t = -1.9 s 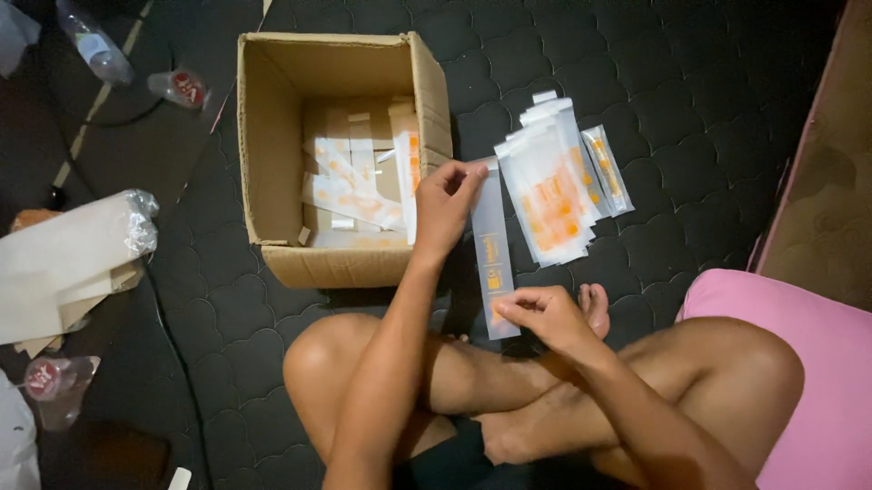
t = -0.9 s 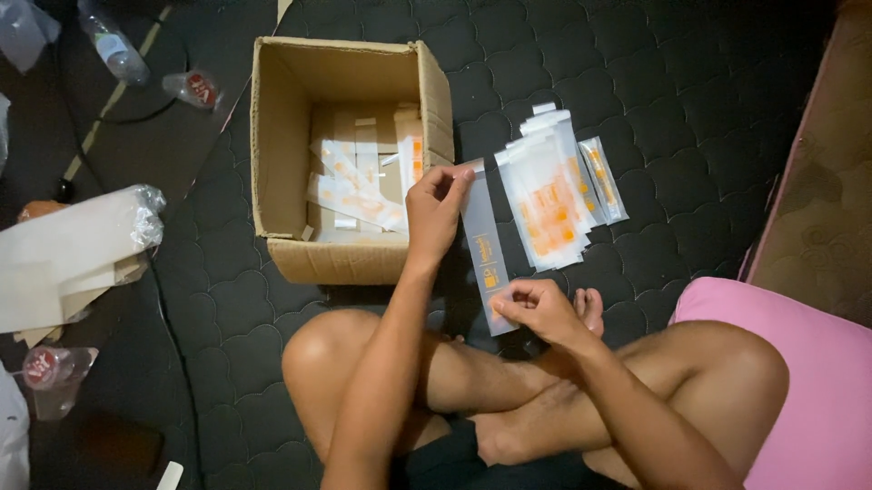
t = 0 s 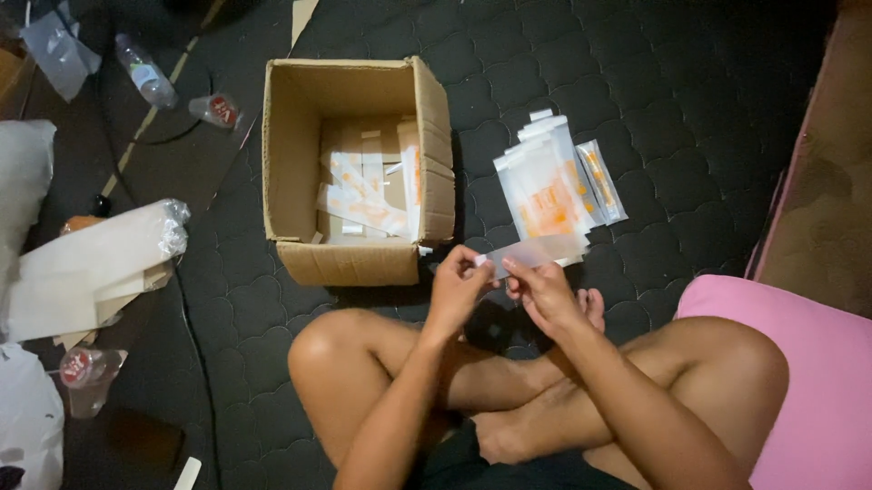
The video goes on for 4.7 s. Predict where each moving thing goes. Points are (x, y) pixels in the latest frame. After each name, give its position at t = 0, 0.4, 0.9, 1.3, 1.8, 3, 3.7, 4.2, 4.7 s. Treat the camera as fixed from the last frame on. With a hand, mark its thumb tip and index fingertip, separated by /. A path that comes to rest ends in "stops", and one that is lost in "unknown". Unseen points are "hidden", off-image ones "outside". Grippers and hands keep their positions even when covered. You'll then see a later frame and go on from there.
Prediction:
translucent plastic sleeve with orange print: (529, 253) (503, 240) (494, 235) (496, 237) (504, 241) (488, 262) (497, 263) (526, 277) (525, 272)
left hand: (490, 265)/(485, 263) (437, 264)/(432, 263) (423, 256)/(421, 255) (424, 259)/(422, 258) (427, 266)/(426, 264) (470, 186)/(469, 188) (474, 189)/(474, 189) (508, 248)/(507, 229) (516, 235)/(515, 226)
right hand: (505, 263)/(509, 264) (558, 227)/(564, 226) (567, 220)/(570, 221) (568, 221)/(572, 222) (574, 219)/(576, 220) (505, 302)/(503, 287) (518, 310)/(511, 307) (544, 295)/(542, 302) (549, 248)/(520, 244)

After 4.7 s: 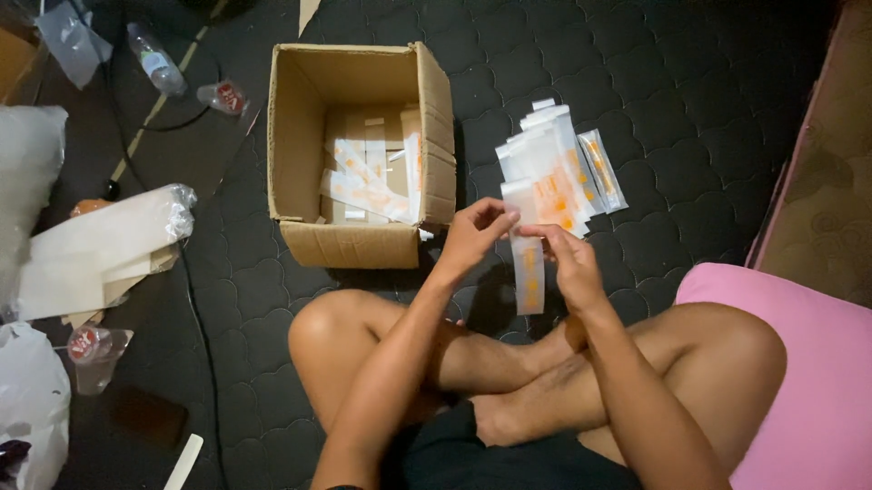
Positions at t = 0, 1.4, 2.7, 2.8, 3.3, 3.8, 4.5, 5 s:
translucent plastic sleeve with orange print: (526, 253) (522, 191) (516, 199) stops
translucent plastic sleeve with orange print: hidden hidden hidden hidden hidden hidden (373, 166) (371, 126)
left hand: (518, 216)/(517, 209) (508, 153)/(504, 158) (308, 147)/(312, 148) (312, 163)/(315, 160) (327, 179)/(330, 175) (305, 181)/(310, 175) (308, 182)/(313, 173) (339, 172)/(338, 171)
right hand: (550, 229)/(521, 226) (541, 258)/(537, 247) (373, 204)/(373, 183) (365, 188)/(378, 169) (394, 192)/(407, 170) (347, 215)/(364, 192) (373, 186)/(375, 181) (358, 136)/(370, 134)

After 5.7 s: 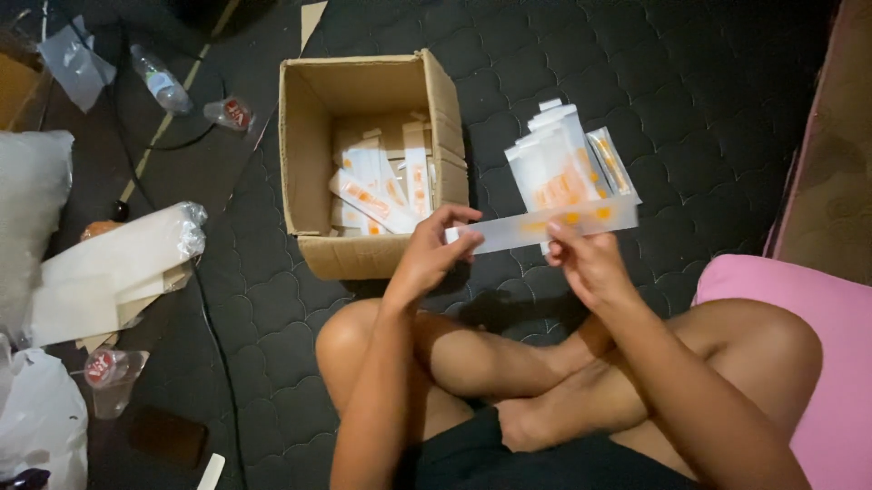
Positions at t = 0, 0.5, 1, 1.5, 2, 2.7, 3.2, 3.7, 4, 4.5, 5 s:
translucent plastic sleeve with orange print: (542, 226) (531, 217) (530, 216) (577, 246) (542, 261) (514, 247) (515, 252) (521, 252) (531, 255) (632, 258) (567, 249)
left hand: (478, 237)/(479, 216) (466, 224)/(466, 213) (471, 222)/(472, 210) (524, 269)/(527, 250) (533, 212)/(530, 214) (500, 170)/(497, 175) (501, 169)/(498, 171) (509, 167)/(505, 168) (509, 171)/(505, 170) (522, 227)/(525, 227) (520, 259)/(524, 268)
right hand: (548, 220)/(557, 222) (595, 201)/(600, 205) (597, 202)/(601, 206) (586, 203)/(589, 201) (536, 233)/(540, 225) (520, 296)/(513, 289) (519, 301)/(514, 296) (522, 303)/(520, 300) (536, 306)/(537, 301) (619, 279)/(613, 275) (542, 243)/(547, 251)

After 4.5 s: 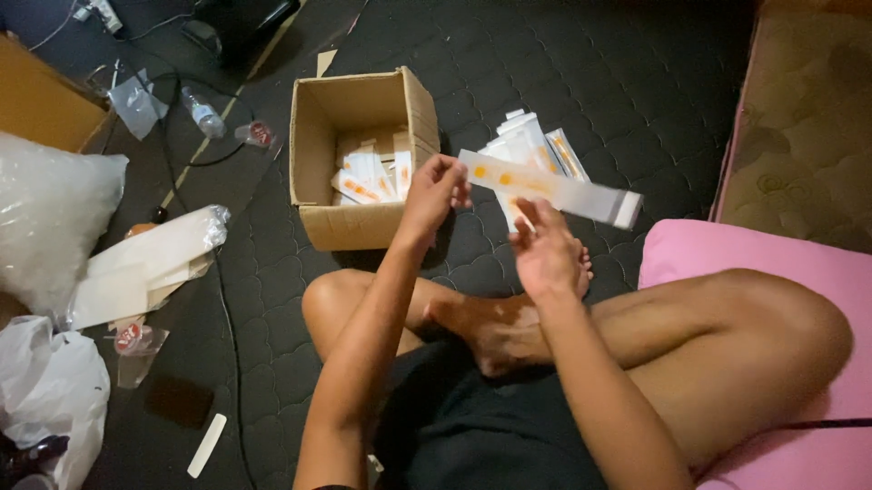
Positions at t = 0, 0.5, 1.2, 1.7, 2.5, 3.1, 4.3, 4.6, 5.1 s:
translucent plastic sleeve with orange print: (548, 188) (502, 190) (489, 180) (489, 186) (498, 184) (513, 182) (472, 197) stops
left hand: (461, 166)/(466, 169) (463, 195)/(468, 204) (424, 203)/(425, 208) (421, 193)/(424, 201) (432, 196)/(436, 203) (463, 205)/(463, 199) (456, 150)/(458, 156) stops
right hand: (540, 206)/(537, 205) (485, 188)/(491, 197) (514, 162)/(520, 168) (527, 180)/(527, 181) (536, 177)/(534, 177) (522, 149)/(520, 154) (493, 256)/(490, 251) (493, 256)/(489, 250) (489, 261)/(488, 259)

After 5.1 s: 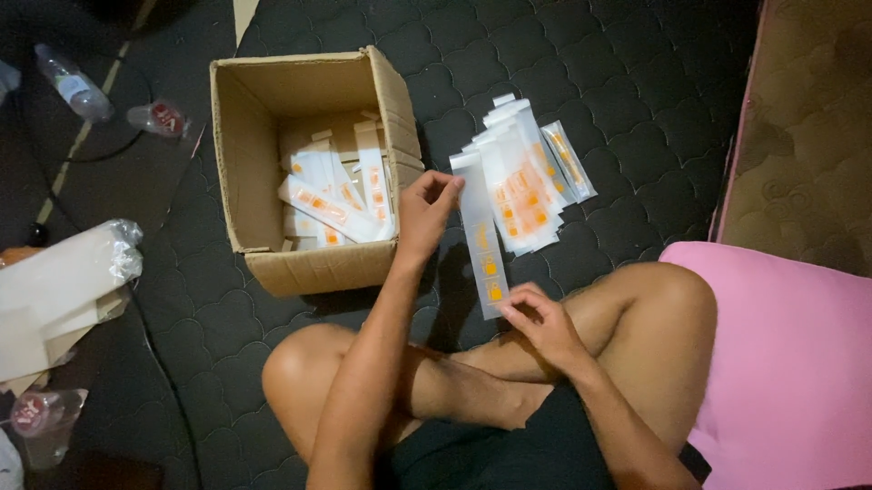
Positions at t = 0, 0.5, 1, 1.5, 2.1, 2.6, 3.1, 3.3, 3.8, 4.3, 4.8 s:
translucent plastic sleeve with orange print: (481, 235) (516, 256) (484, 249) (487, 256) (485, 259) (514, 239) (500, 255) (503, 246) (507, 229) stops
left hand: (464, 178)/(465, 184) (497, 226)/(488, 226) (477, 189)/(474, 204) (476, 190)/(476, 203) (475, 195)/(473, 208) (452, 207)/(455, 213) (475, 263)/(479, 269) (460, 250)/(468, 260) (436, 242)/(446, 247) stops
right hand: (504, 313)/(501, 308) (553, 216)/(515, 223) (494, 247)/(485, 241) (509, 324)/(498, 319) (511, 329)/(501, 321) (568, 277)/(582, 260) (477, 263)/(479, 262) (496, 248)/(498, 246) (563, 223)/(567, 227) (559, 227)/(561, 228) (554, 227)/(558, 223)

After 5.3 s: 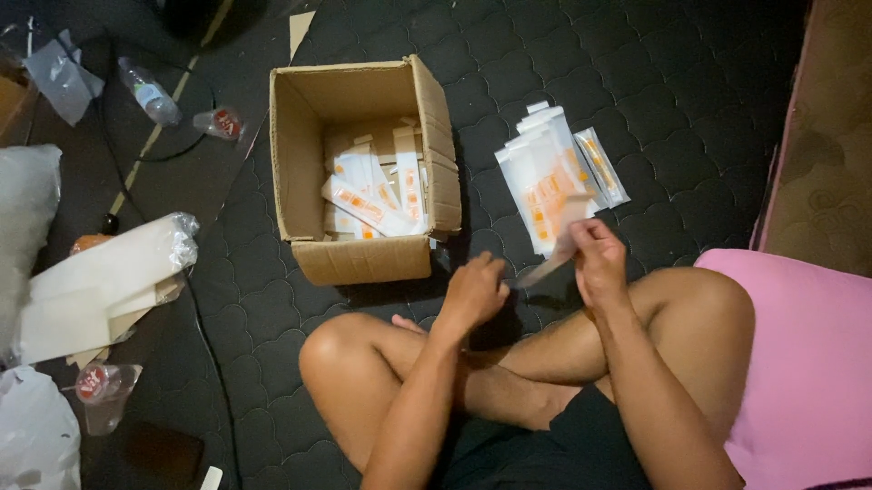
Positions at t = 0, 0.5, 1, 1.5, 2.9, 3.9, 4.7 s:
translucent plastic sleeve with orange print: (561, 248) (509, 276) (505, 290) (508, 296) (527, 263) (515, 244) (511, 246)
left hand: (503, 284)/(503, 273) (502, 242)/(499, 247) (492, 231)/(480, 253) (502, 235)/(491, 254) (494, 257)/(491, 264) (455, 249)/(456, 255) (456, 250)/(457, 260)
right hand: (574, 224)/(576, 225) (500, 261)/(502, 255) (520, 335)/(499, 344) (518, 349)/(497, 363) (502, 267)/(504, 268) (573, 234)/(577, 234) (562, 237)/(572, 234)

